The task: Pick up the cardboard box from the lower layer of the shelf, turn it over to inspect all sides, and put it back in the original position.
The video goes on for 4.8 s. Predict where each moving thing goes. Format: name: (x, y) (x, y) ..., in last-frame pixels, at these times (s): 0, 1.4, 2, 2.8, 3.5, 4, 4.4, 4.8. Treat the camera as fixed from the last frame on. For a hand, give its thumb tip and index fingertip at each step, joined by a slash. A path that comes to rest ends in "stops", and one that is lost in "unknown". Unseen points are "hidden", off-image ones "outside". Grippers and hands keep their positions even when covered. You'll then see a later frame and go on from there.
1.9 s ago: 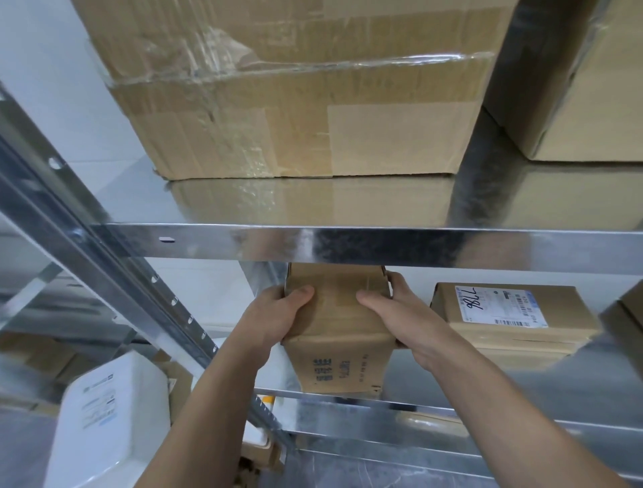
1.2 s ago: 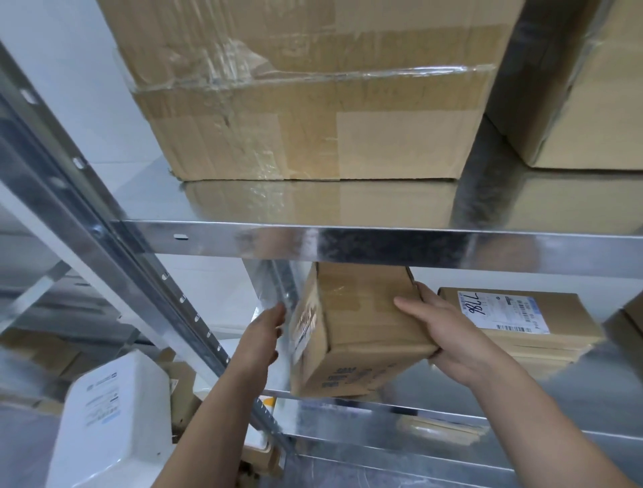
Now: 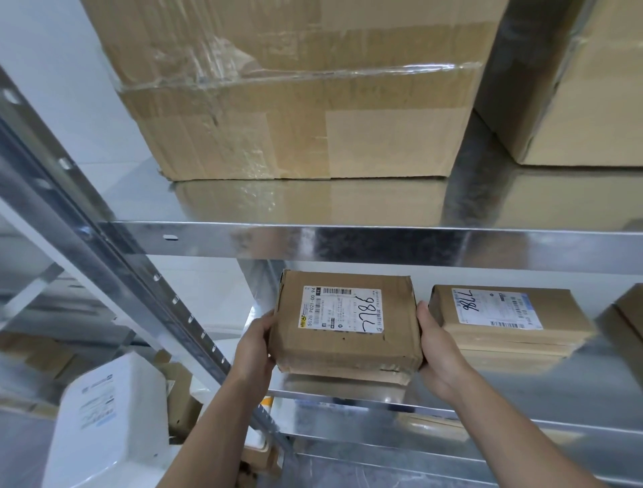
wide cardboard box with yellow-marked label: (345, 324) (340, 318) (340, 313) (324, 314) stops
narrow cardboard box with blue logo: (510, 316) (510, 316) (510, 316) (510, 316) (522, 318) (522, 321) (538, 321) (542, 325)
left hand: (271, 320)/(291, 312) (272, 304)/(297, 307) (268, 297)/(294, 303) (390, 263)/(388, 268) (449, 295)/(425, 290) (456, 306)/(477, 322) (456, 299)/(472, 314) (449, 294)/(456, 305)
right hand: (419, 304)/(389, 314) (398, 292)/(386, 293) (397, 288)/(385, 288) (494, 274)/(483, 271) (596, 287)/(573, 292) (583, 295)/(547, 310) (600, 302)/(574, 318) (627, 301)/(599, 310)

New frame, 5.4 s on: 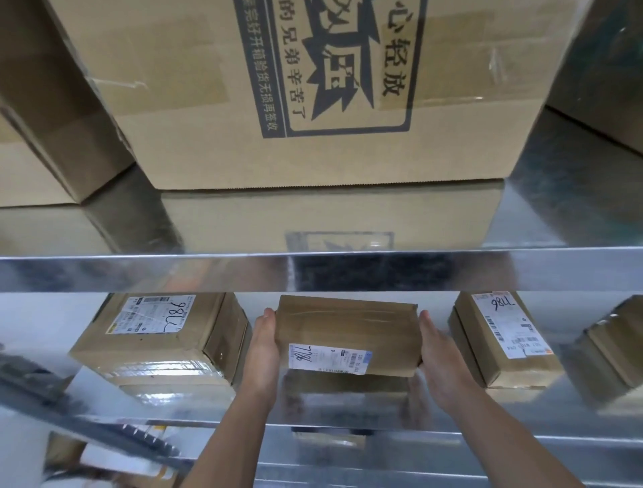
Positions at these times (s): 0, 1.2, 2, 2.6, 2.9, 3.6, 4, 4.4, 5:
narrow cardboard box with blue logo: (348, 336) (351, 331) (351, 336) (345, 344) (354, 351) (356, 352) (358, 347) (347, 363) (352, 380)
left hand: (269, 304)/(283, 310) (272, 306)/(287, 307) (258, 297)/(287, 297) (309, 328)/(328, 322) (320, 318)/(335, 310) (316, 322)/(328, 308) (322, 326)/(329, 306) (318, 325)/(322, 321) (326, 372)/(343, 342)
right hand: (424, 310)/(396, 327) (423, 302)/(404, 305) (426, 328)/(417, 308) (388, 325)/(362, 342) (389, 336)/(358, 352) (390, 340)/(355, 354) (378, 338)/(356, 346) (372, 326)/(353, 341) (369, 339)/(365, 318)

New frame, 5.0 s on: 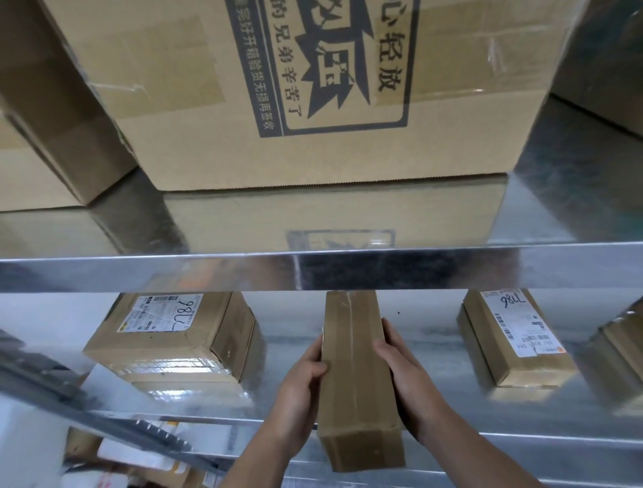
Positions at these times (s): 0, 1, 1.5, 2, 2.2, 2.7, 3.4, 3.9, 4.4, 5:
narrow cardboard box with blue logo: (358, 378) (363, 378) (357, 375) (355, 372) (358, 366) (359, 352) (354, 342) (343, 342) (341, 348) (329, 355)
left hand: (330, 370)/(349, 340) (336, 352)/(342, 327) (333, 355)/(331, 323) (299, 323)/(315, 305) (301, 320)/(320, 303) (317, 321)/(330, 309) (317, 318)/(325, 300) (287, 330)/(285, 311) (272, 334)/(278, 339) (266, 338)/(269, 330)
right hand: (374, 337)/(370, 316) (387, 352)/(372, 330) (382, 356)/(371, 317) (391, 320)/(375, 321) (395, 311)/(373, 315) (400, 307)/(379, 310) (405, 307)/(366, 310) (408, 325)/(382, 326) (415, 338)/(390, 338) (410, 337)/(399, 334)

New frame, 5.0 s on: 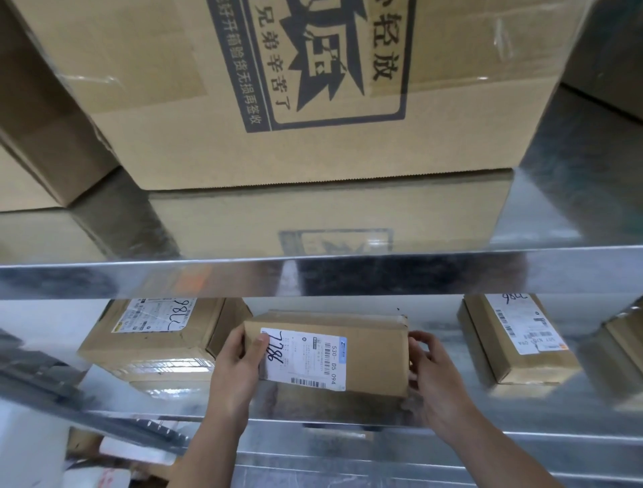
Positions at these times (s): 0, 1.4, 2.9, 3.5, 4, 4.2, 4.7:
narrow cardboard box with blue logo: (328, 354) (343, 337) (354, 340) (355, 338) (349, 336) (348, 334) (352, 339)
left hand: (263, 337)/(266, 329) (274, 332)/(282, 313) (297, 329)/(300, 330) (296, 329)/(298, 330) (286, 332)/(288, 323) (285, 322)/(284, 326) (293, 321)/(295, 324)
right hand: (410, 335)/(399, 332) (405, 326)/(397, 335) (397, 329)/(405, 345) (399, 329)/(406, 346) (409, 303)/(402, 321) (410, 303)/(403, 316) (392, 325)/(412, 328)

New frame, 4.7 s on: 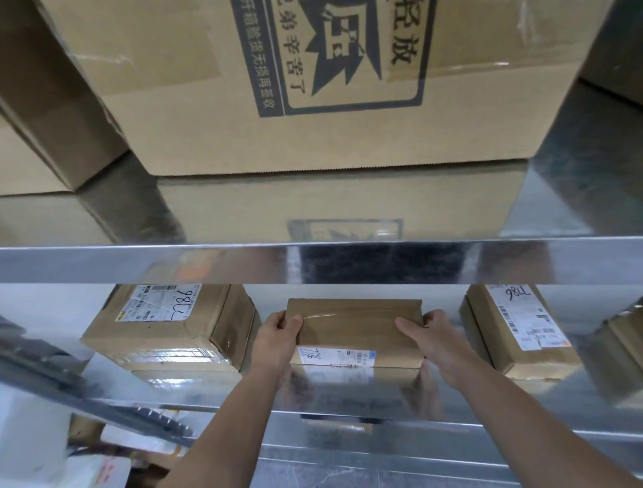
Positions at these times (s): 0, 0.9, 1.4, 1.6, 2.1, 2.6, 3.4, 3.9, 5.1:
left hand: (296, 313)/(298, 317) (297, 314)/(293, 316) (293, 315)/(296, 310) (292, 312)/(295, 308) (300, 313)/(299, 310) (305, 316)/(299, 310) (306, 317)/(298, 309) (287, 274)/(291, 273) (327, 282)/(330, 282)
right hand: (395, 319)/(415, 322) (399, 319)/(416, 318) (402, 307)/(411, 308) (419, 292)/(414, 303) (400, 314)/(417, 309) (395, 321)/(409, 311) (397, 319)/(420, 293) (403, 300)/(405, 324) (343, 278)/(343, 285)

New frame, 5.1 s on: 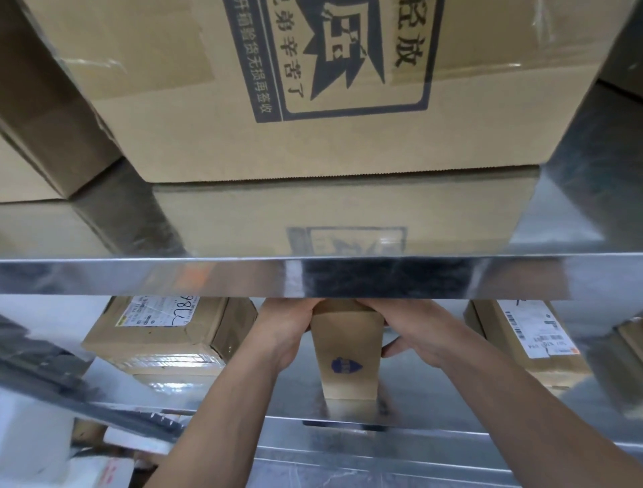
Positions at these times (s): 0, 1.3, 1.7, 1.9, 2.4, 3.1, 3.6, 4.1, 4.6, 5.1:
narrow cardboard box with blue logo: (348, 348) (365, 349) (358, 352) (358, 352) (365, 340) (356, 350) (336, 351) (324, 343) (343, 351) (359, 341)
left hand: (329, 288)/(332, 288) (303, 320)/(310, 340) (308, 330)/(304, 347) (309, 330)/(306, 347) (302, 341)/(314, 353) (337, 298)/(347, 309) (306, 309)/(322, 317) (264, 339)/(289, 321) (275, 337)/(287, 323) (275, 333)/(296, 337)
right hand: (345, 285)/(345, 291) (410, 339)/(410, 342) (400, 339)/(404, 344) (400, 339)/(406, 344) (446, 323)/(418, 314) (378, 302)/(364, 294) (355, 299)/(351, 287) (398, 330)/(393, 350) (411, 339)/(406, 340) (420, 340)/(406, 323)

